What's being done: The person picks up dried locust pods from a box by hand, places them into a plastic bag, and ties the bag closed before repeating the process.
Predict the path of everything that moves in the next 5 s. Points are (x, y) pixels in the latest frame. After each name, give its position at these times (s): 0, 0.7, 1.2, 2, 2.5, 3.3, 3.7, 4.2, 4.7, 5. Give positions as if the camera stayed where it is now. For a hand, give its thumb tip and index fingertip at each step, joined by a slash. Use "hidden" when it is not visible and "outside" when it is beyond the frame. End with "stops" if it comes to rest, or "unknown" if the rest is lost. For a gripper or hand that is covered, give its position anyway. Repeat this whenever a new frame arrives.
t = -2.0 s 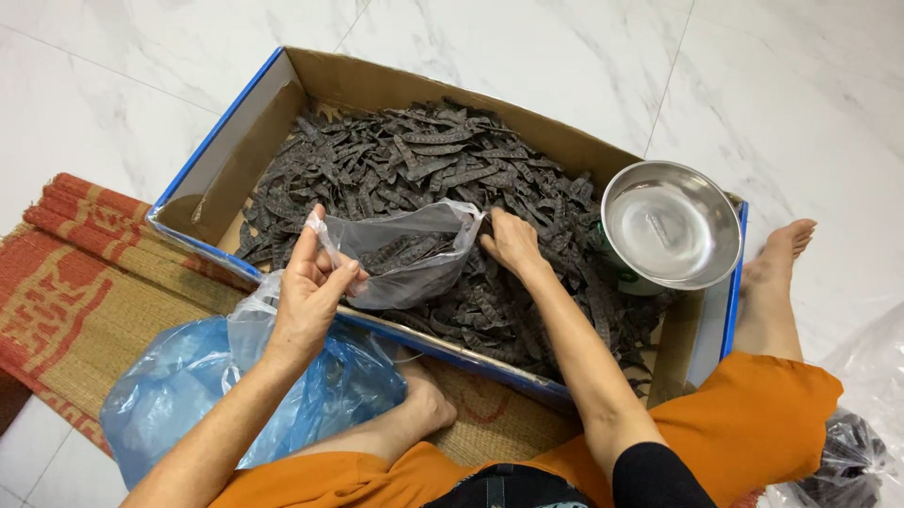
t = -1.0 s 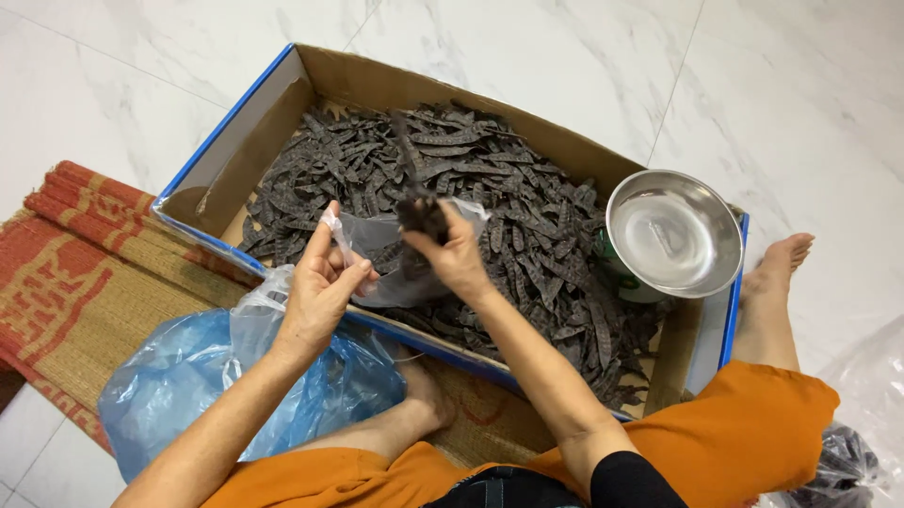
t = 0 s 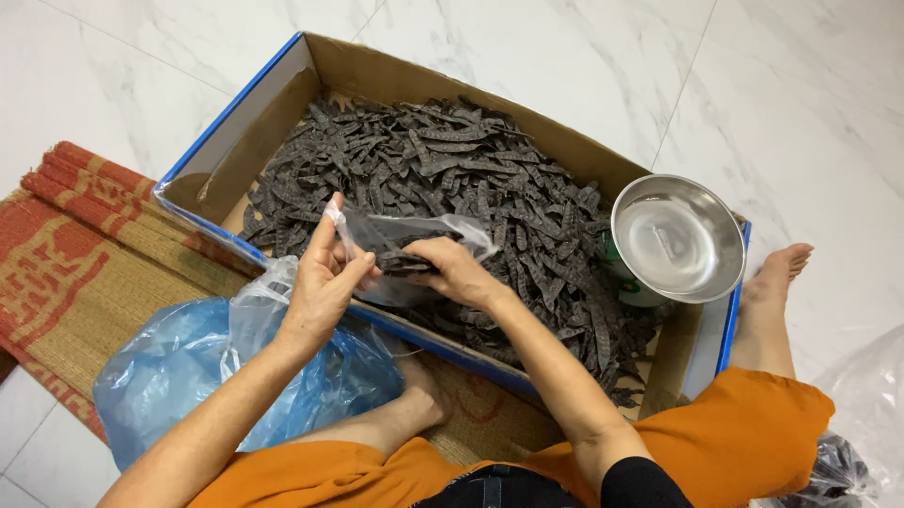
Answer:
handful of dried locust pods: (403, 262) (407, 243) hidden hidden hidden hidden hidden hidden hidden hidden
handful of dried locust pods: hidden hidden hidden hidden (541, 279) (569, 241) (546, 263) (557, 233) (411, 212) (395, 242)
right hand: (417, 282)/(404, 257) (409, 256)/(404, 212) (406, 237)/(400, 234) (494, 322)/(493, 289) (540, 291)/(544, 270) (556, 252)/(557, 246) (517, 294)/(536, 258) (551, 242)/(560, 234) (393, 224)/(391, 204) (388, 246)/(388, 221)

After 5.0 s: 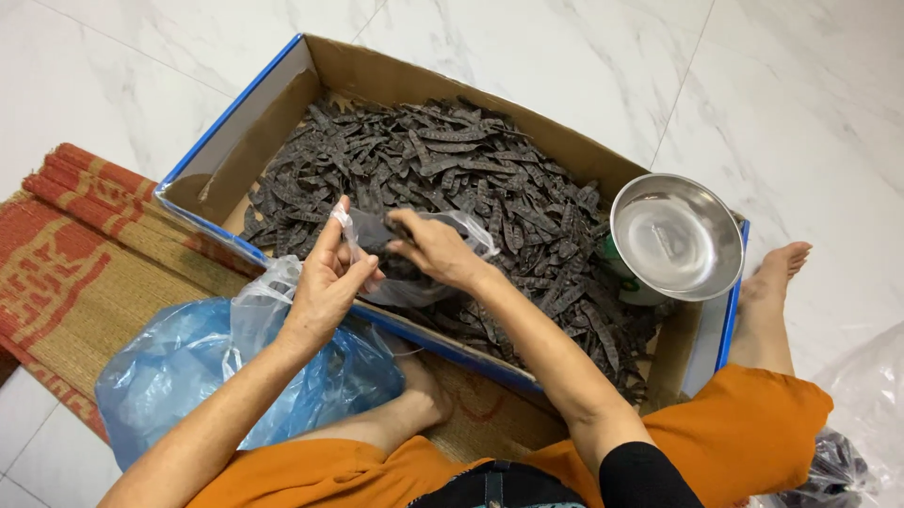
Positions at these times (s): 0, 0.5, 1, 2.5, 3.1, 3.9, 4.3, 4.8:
handful of dried locust pods: (397, 240) (392, 261) hidden hidden hidden hidden hidden hidden
handful of dried locust pods: hidden hidden hidden (529, 225) (517, 252) (517, 249) (512, 252) (528, 247)
right hand: (390, 244)/(389, 219) (399, 272)/(384, 249) (389, 287)/(370, 260) (531, 238)/(542, 224) (522, 267)/(521, 238) (514, 284)/(522, 238) (523, 261)/(514, 249) (547, 246)/(539, 229)

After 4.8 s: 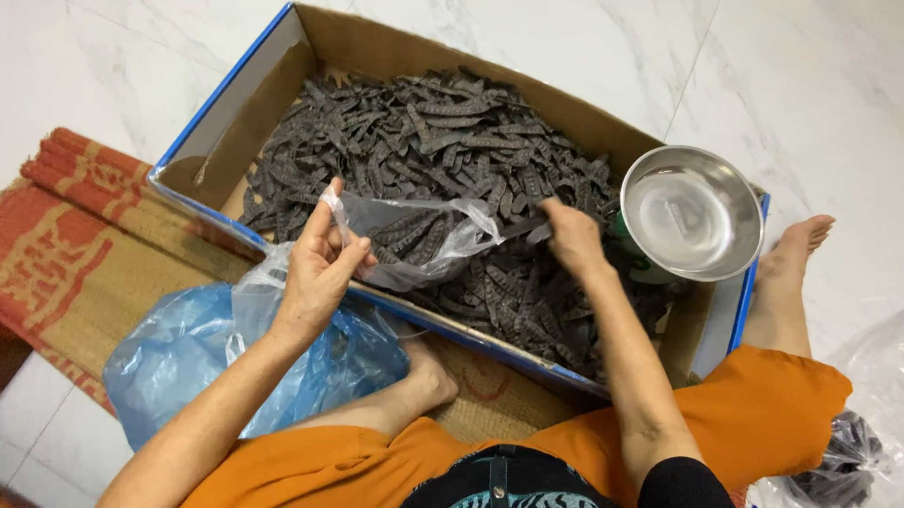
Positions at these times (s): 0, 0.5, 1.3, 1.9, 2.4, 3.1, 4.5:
handful of dried locust pods: (534, 226) (493, 184) hidden hidden hidden hidden hidden
handful of dried locust pods: hidden hidden hidden hidden (527, 198) (546, 217) hidden
right hand: (554, 224)/(544, 207) (481, 188)/(473, 182) (536, 207)/(558, 191) (489, 200)/(530, 172) (511, 218)/(517, 206) (563, 190)/(556, 182) (527, 261)/(536, 233)

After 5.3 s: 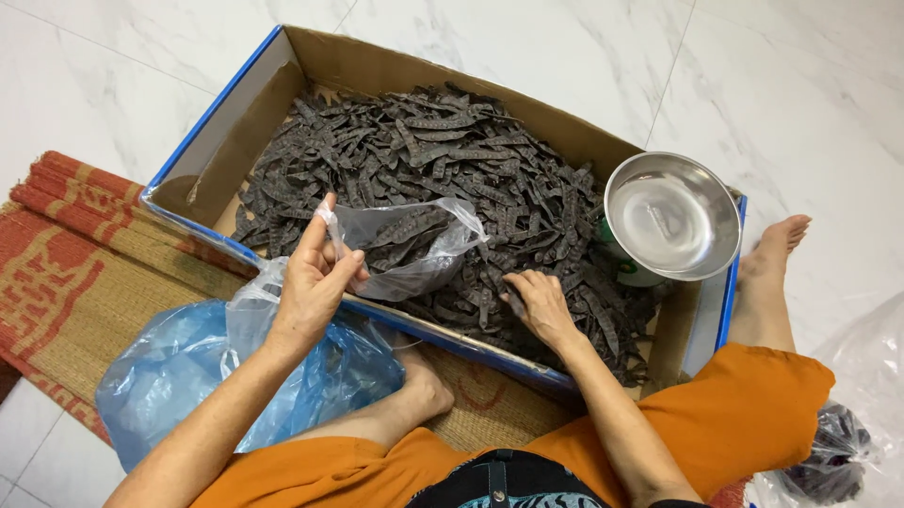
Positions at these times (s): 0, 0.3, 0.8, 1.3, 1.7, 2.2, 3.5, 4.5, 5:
handful of dried locust pods: (511, 295) (517, 275) (535, 287) (536, 241) (501, 257) (514, 243) hidden hidden hidden
handful of dried locust pods: hidden hidden hidden hidden hidden hidden hidden (573, 174) (428, 213)
right hand: (503, 296)/(507, 275) (507, 268)/(510, 263) (534, 316)/(536, 275) (536, 253)/(543, 244) (493, 280)/(505, 252) (514, 262)/(524, 253) (502, 217)/(532, 207) (555, 204)/(565, 184) (430, 233)/(430, 209)

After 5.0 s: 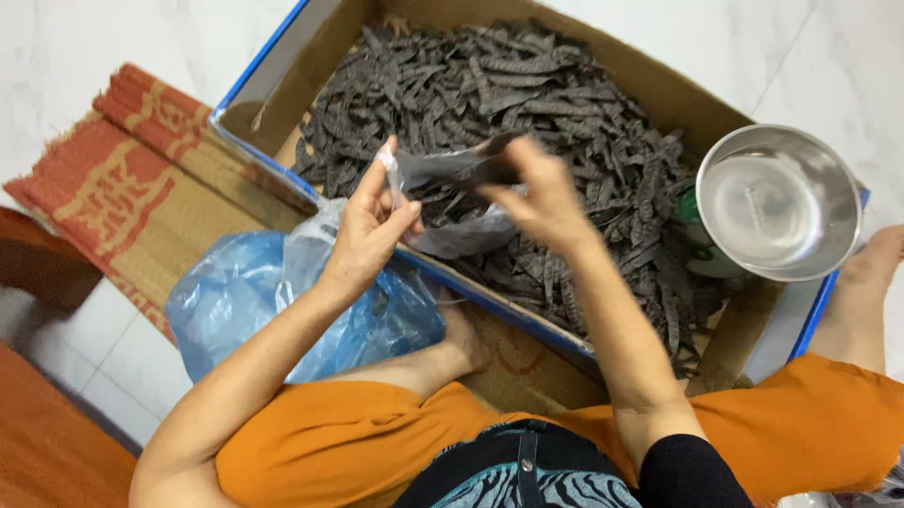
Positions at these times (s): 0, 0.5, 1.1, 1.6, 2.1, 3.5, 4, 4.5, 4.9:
clear plastic bag: (451, 205) (459, 208) (467, 196) (467, 194) (464, 194) (463, 193) (464, 193) (462, 197) (471, 193)
handful of dried locust pods: (487, 168) (440, 196) hidden hidden hidden hidden hidden hidden hidden
handful of dried locust pods: hidden hidden hidden hidden (617, 151) (586, 195) (563, 225) (563, 234) (581, 225)
right hand: (487, 190)/(490, 163) (460, 200)/(442, 180) (623, 207)/(647, 182) (619, 171)/(622, 159) (602, 157)/(630, 148) (589, 210)/(595, 197) (554, 249)/(574, 230) (552, 251)/(568, 225) (578, 239)/(586, 224)

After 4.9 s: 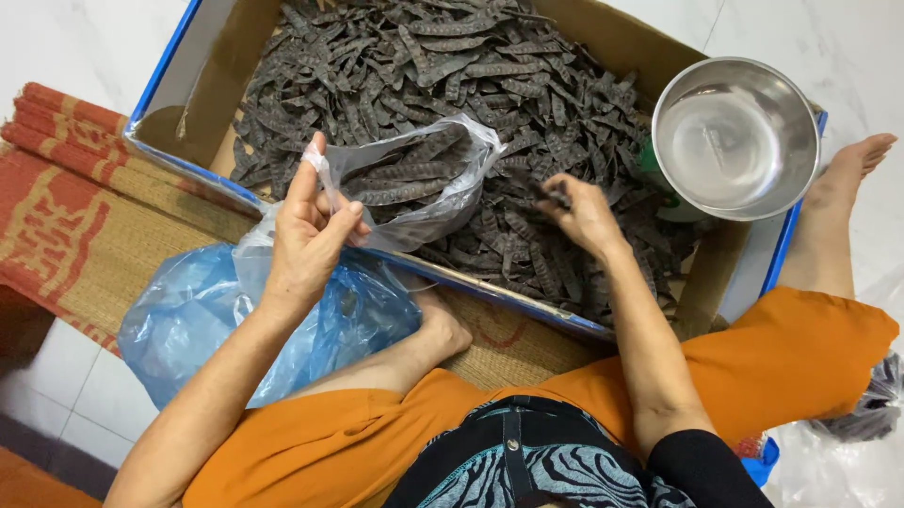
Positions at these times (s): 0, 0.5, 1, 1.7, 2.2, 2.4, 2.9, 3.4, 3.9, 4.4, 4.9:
clear plastic bag: (411, 183) (399, 198) (399, 190) (407, 189) (390, 180) (397, 179) stops
handful of dried locust pods: (541, 190) (449, 147) (408, 191) (377, 199) hidden hidden hidden hidden hidden hidden hidden
handful of dried locust pods: hidden hidden hidden hidden hidden hidden (564, 152) (531, 170) (533, 171) (535, 172) (556, 121)
left hand: (359, 207)/(317, 135) (360, 211)/(318, 138) (351, 202)/(308, 137) (354, 211)/(319, 144) (341, 210)/(299, 145) (345, 211)/(304, 145) (350, 206)/(308, 140) stops
right hand: (541, 206)/(547, 189) (418, 165)/(415, 140) (429, 188)/(397, 171) (390, 179)/(381, 162) (539, 163)/(534, 146) (561, 194)/(547, 165) (564, 164)/(568, 148) (527, 199)/(534, 144) (536, 191)/(513, 152) (547, 185)/(536, 164) (529, 144)/(528, 131)

